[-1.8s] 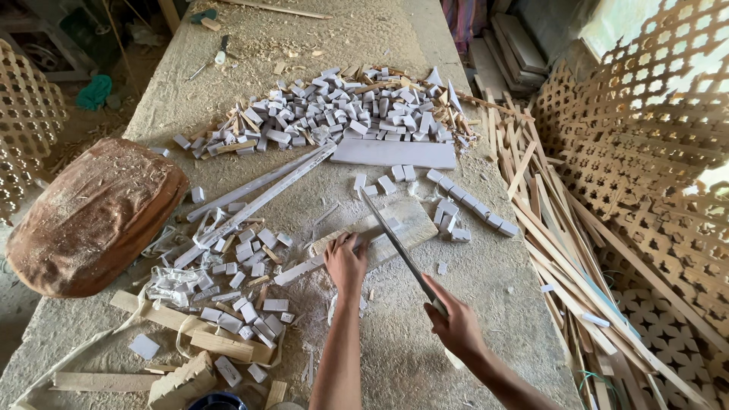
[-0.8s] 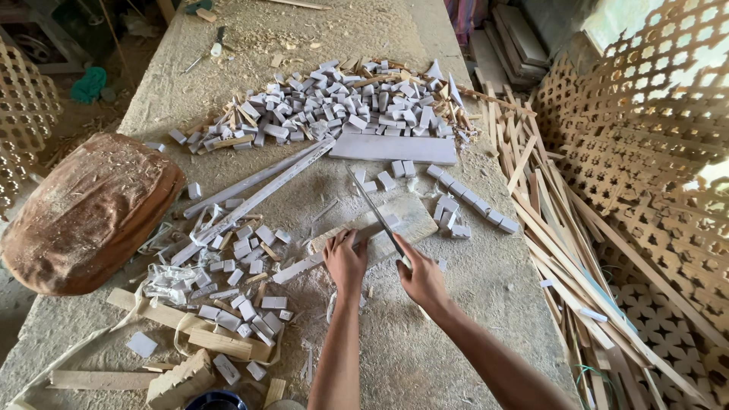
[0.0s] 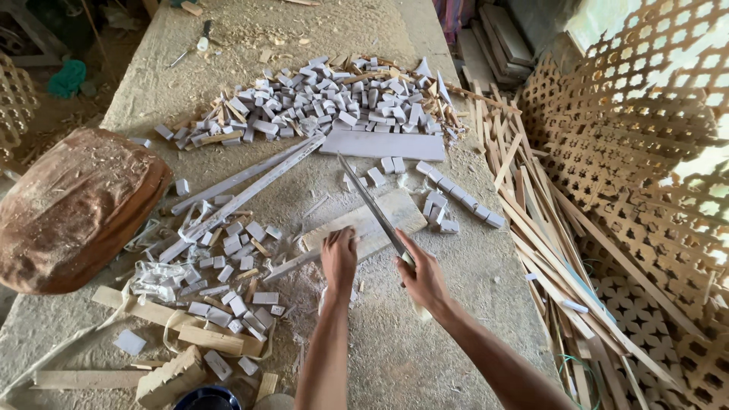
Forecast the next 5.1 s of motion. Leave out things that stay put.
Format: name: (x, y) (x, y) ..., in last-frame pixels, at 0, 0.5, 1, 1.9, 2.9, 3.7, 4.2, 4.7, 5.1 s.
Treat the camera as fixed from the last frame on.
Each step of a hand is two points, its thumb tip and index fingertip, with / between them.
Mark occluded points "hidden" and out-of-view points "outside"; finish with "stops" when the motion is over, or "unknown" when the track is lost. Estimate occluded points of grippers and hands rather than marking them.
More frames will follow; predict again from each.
long hand saw with pale handle: (385, 227) (388, 242) (383, 239) (391, 249) (400, 264) (378, 231) (374, 222) (383, 232) (395, 251)
right hand: (397, 260)/(396, 230) (397, 271)/(394, 241) (393, 271)/(388, 242) (399, 280)/(395, 251) (411, 303)/(413, 270) (387, 261)/(384, 232) (384, 251)/(380, 221) (390, 261)/(385, 231) (405, 285)/(401, 254)

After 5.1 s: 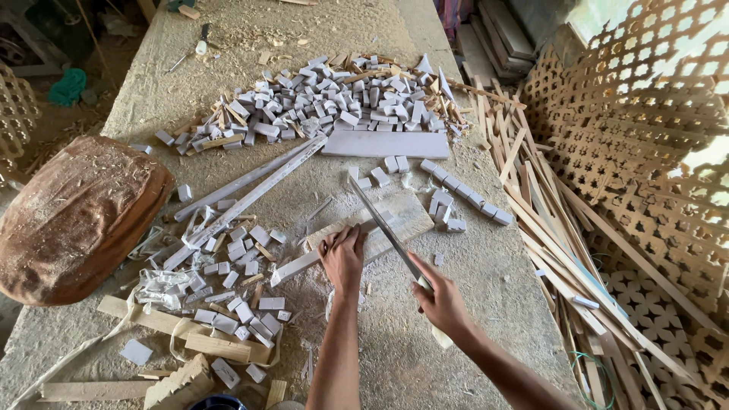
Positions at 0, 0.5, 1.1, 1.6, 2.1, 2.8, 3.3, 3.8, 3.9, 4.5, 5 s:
long hand saw with pale handle: (402, 254) (410, 265) (399, 253) (388, 237) (380, 224) (387, 237) (393, 250) (410, 270) (408, 268) (399, 254) (387, 237)
right hand: (414, 288)/(409, 257) (424, 308)/(425, 273) (408, 288)/(409, 254) (398, 265)/(393, 236) (392, 255)/(386, 224) (396, 267)/(392, 236) (404, 285)/(400, 253) (422, 309)/(424, 274) (422, 310)/(424, 276) (410, 294)/(411, 262) (397, 267)/(393, 237)

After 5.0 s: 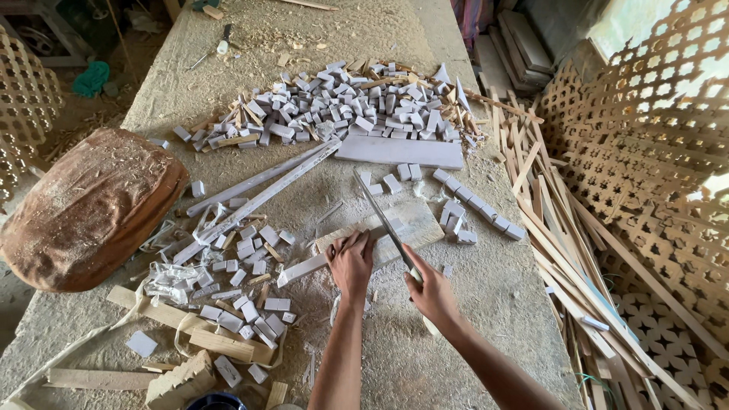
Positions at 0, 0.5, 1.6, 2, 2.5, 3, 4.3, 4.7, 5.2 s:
long hand saw with pale handle: (398, 245) (390, 230) (416, 273) (422, 279) (416, 272) (402, 249) (390, 226) (393, 227) (395, 235)
right hand: (406, 276)/(404, 246) (400, 261)/(396, 230) (429, 317)/(433, 279) (434, 322)/(437, 286) (427, 313)/(430, 279) (409, 286)/(412, 252) (398, 253)/(394, 224) (400, 252)/(395, 224) (402, 263)/(402, 235)

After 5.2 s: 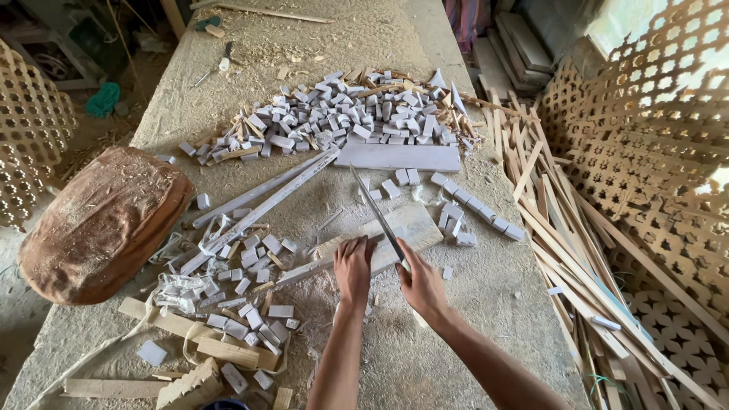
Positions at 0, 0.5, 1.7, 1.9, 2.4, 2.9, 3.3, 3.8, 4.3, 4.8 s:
long hand saw with pale handle: (392, 239) (387, 232) (387, 235) (395, 247) (407, 269) (405, 267) (396, 249) (389, 237) (382, 227) (390, 238)
right hand: (399, 267)/(398, 239) (397, 261)/(395, 232) (398, 268)/(395, 239) (403, 278)/(399, 248) (416, 307)/(419, 276) (413, 302)/(414, 273) (405, 281)/(402, 254) (401, 268)/(401, 242) (394, 256)/(392, 232) (402, 271)/(401, 246)

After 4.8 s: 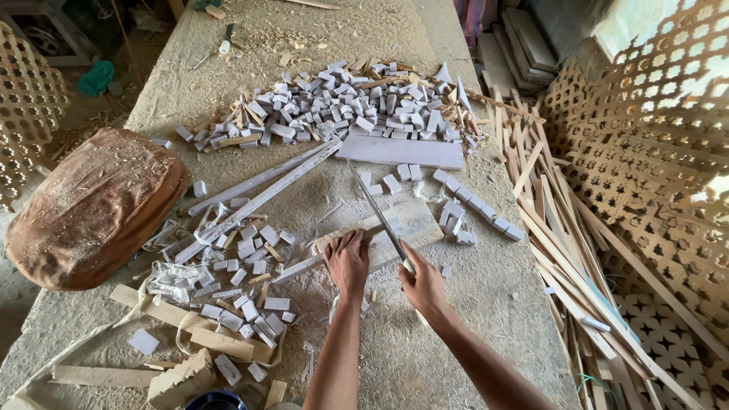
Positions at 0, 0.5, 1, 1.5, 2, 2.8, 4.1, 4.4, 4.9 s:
long hand saw with pale handle: (391, 235) (404, 259) (416, 277) (408, 264) (387, 231) (396, 246) (410, 272) (410, 271) (396, 247)
left hand: (369, 238)/(364, 233) (369, 238)/(361, 229) (369, 238)/(361, 228) (370, 238)/(361, 229) (368, 238)/(364, 234) (369, 237)/(364, 234) (390, 253)/(367, 229) (387, 253)/(367, 230) (382, 259)/(370, 234)
right hand: (401, 268)/(402, 243) (413, 298)/(418, 270) (428, 317)/(434, 288) (414, 300)/(417, 271) (397, 263)/(394, 234) (403, 277)/(402, 248) (422, 313)/(425, 287) (419, 307)/(422, 281) (404, 281)/(401, 252)

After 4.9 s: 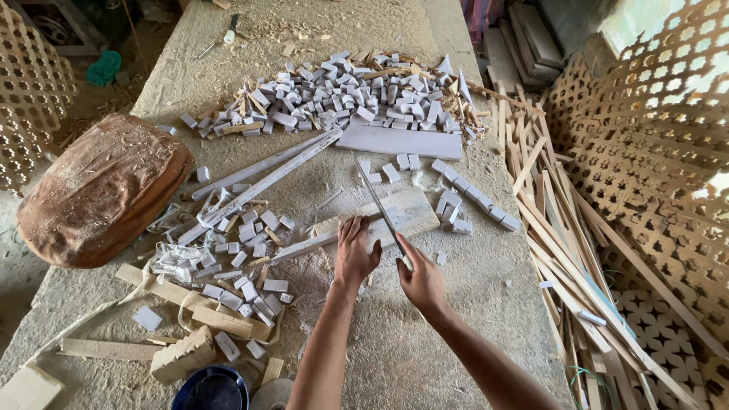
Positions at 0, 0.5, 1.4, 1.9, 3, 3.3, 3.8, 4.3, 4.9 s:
long hand saw with pale handle: (392, 230) (383, 213) (400, 244) (407, 259) (385, 213) (381, 207) (394, 204) (387, 217) (390, 222)
left hand: (379, 243)/(368, 219) (381, 243)/(369, 217) (380, 250)/(368, 218) (377, 249)/(367, 214) (383, 249)/(368, 219) (383, 247)/(368, 218) (354, 225)/(364, 213) (362, 225)/(362, 213) (364, 226)/(364, 215)
right hand: (399, 263)/(396, 235) (391, 245)/(390, 216) (406, 279)/(405, 252) (416, 297)/(421, 269) (391, 245)/(391, 218) (389, 238)/(390, 213) (401, 237)/(406, 215) (396, 249)/(398, 226) (394, 251)/(396, 230)

